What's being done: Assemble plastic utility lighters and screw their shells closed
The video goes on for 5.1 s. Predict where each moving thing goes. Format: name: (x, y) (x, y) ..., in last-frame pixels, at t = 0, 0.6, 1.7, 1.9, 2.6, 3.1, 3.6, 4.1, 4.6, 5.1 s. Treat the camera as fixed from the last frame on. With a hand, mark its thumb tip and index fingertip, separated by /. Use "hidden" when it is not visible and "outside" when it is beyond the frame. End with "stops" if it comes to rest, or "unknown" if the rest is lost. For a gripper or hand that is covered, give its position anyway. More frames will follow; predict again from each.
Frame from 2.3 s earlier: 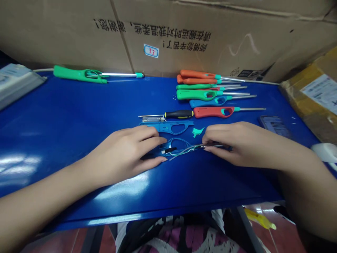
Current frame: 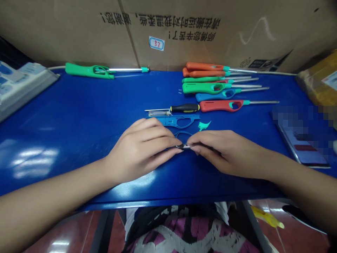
metal nozzle tube with wires and igniter: (187, 147) (187, 149) (187, 149) (187, 150) (188, 149) (188, 153) (195, 146) (203, 132) (200, 138) (200, 138)
left hand: (178, 152)/(182, 146) (180, 154)/(183, 148) (179, 154)/(182, 149) (179, 155)/(182, 149) (180, 154)/(183, 149) (181, 161)/(182, 151) (181, 165)/(184, 146) (175, 145)/(180, 140) (171, 141)/(178, 135) (171, 140)/(177, 135)
right hand: (194, 150)/(186, 151) (193, 151)/(184, 150) (194, 152)/(185, 150) (193, 153)/(186, 150) (192, 154)/(187, 150) (185, 158)/(191, 156) (196, 147)/(200, 147) (206, 136)/(211, 135) (203, 140)/(208, 140) (202, 140)/(208, 141)

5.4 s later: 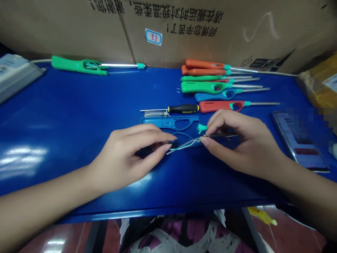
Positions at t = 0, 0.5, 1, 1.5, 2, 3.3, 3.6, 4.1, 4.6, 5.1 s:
metal nozzle tube with wires and igniter: (203, 138) (198, 144) (195, 146) (196, 142) (201, 138) (194, 147) (194, 145) (193, 147) (196, 143) (201, 143)
left hand: (168, 148)/(176, 141) (175, 155)/(181, 153) (172, 157)/(174, 158) (165, 152)/(174, 158) (167, 144)/(176, 137) (171, 156)/(190, 152) (168, 155)/(188, 151) (180, 159)/(185, 155) (171, 162)/(184, 146) (160, 158)/(168, 139)
right hand: (203, 138)/(211, 141) (198, 146)/(205, 145) (196, 149)/(203, 148) (198, 144)/(205, 145) (204, 140)/(209, 139) (196, 148)/(201, 150) (196, 148)/(201, 149) (195, 151)/(200, 150) (197, 145)/(202, 145) (202, 145)/(209, 145)

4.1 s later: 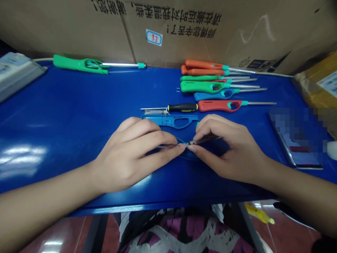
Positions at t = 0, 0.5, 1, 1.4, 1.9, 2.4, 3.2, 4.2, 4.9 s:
metal nozzle tube with wires and igniter: (192, 143) (194, 139) (199, 139) (197, 138) (194, 137) (195, 135) (194, 136) (194, 138) (197, 147)
blue lighter shell half: (179, 153) (179, 153) (179, 153) (170, 137) (171, 135) (171, 135) (170, 136) (170, 135) (172, 144)
left hand: (179, 154)/(184, 150) (170, 158)/(183, 142) (160, 154)/(168, 136) (162, 147)/(166, 136) (160, 147)/(169, 135) (160, 146)/(171, 132) (160, 145)/(169, 133) (164, 141)/(167, 133) (169, 146)/(173, 143)
right hand: (194, 147)/(198, 146) (195, 141)/(200, 142) (200, 141)/(207, 141) (199, 140)/(204, 141) (196, 139)/(202, 139) (197, 137)/(200, 139) (196, 135)/(197, 141) (201, 137)/(198, 143) (198, 142)/(204, 148)

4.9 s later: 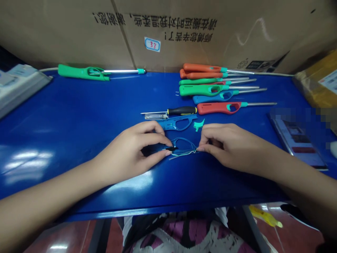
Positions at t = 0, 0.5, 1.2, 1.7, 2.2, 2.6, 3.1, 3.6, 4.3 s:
metal nozzle tube with wires and igniter: (197, 150) (198, 150) (197, 151) (197, 151) (196, 151) (196, 151) (199, 149) (199, 149) (189, 152)
teal plastic trigger: (199, 126) (199, 126) (199, 126) (199, 126) (199, 126) (199, 126) (199, 126) (189, 139) (181, 146)
left hand: (169, 150)/(173, 147) (167, 154)/(172, 148) (170, 154)/(178, 151) (169, 158)/(174, 155) (171, 149)/(177, 144) (169, 146)/(175, 144) (168, 145)/(172, 143) stops
right hand: (199, 145)/(205, 151) (199, 145)/(205, 152) (199, 146)/(204, 153) (201, 147)/(205, 153) (202, 147)/(205, 154) (201, 147)/(204, 153) (205, 129)/(199, 121) (197, 140)/(199, 140) (193, 150)/(195, 153)

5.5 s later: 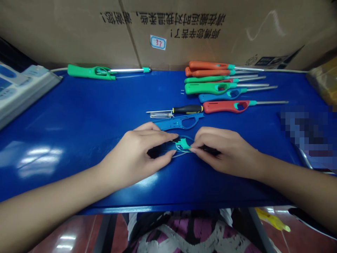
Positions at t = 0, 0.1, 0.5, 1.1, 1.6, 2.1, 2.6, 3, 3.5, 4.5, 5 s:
metal nozzle tube with wires and igniter: (190, 151) (189, 151) (189, 151) (189, 151) (188, 152) (189, 154) (188, 156) (195, 153) (188, 156) (198, 152) (196, 152)
teal plastic trigger: (183, 144) (183, 144) (182, 144) (181, 144) (181, 145) (183, 148) (183, 150) stops
left hand: (175, 151)/(181, 138) (174, 153)/(181, 140) (172, 151)/(177, 142) (172, 152)/(176, 145) (172, 154)/(175, 144) (166, 159)/(181, 144) (167, 159)/(181, 146) (167, 160)/(180, 147) (171, 160)/(181, 148) stops
right hand: (195, 149)/(194, 154) (196, 149)/(194, 155) (196, 149)/(192, 155) (195, 150)/(192, 154) (194, 152)/(190, 154) (195, 154)/(189, 153) (194, 155)/(190, 154) (201, 150)/(194, 150) (194, 158)/(198, 159) (202, 155)/(197, 153) (198, 149)/(197, 153)

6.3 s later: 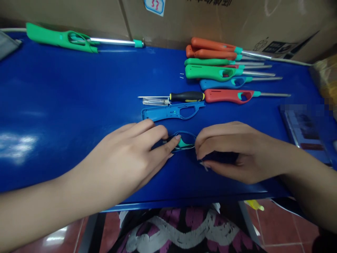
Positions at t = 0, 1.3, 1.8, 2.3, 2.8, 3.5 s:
metal nozzle tube with wires and igniter: (195, 147) (193, 150) (189, 151) (190, 151) (190, 151) (192, 149)
left hand: (169, 155)/(178, 140) (170, 156)/(177, 143) (172, 157)/(180, 144) (173, 157)/(182, 145) (173, 150)/(182, 148) (172, 150)/(182, 143)
right hand: (207, 160)/(200, 160) (202, 153)/(202, 154) (194, 151)/(193, 151) (193, 149)/(192, 155) (193, 149)/(190, 154) (197, 148)/(192, 153)

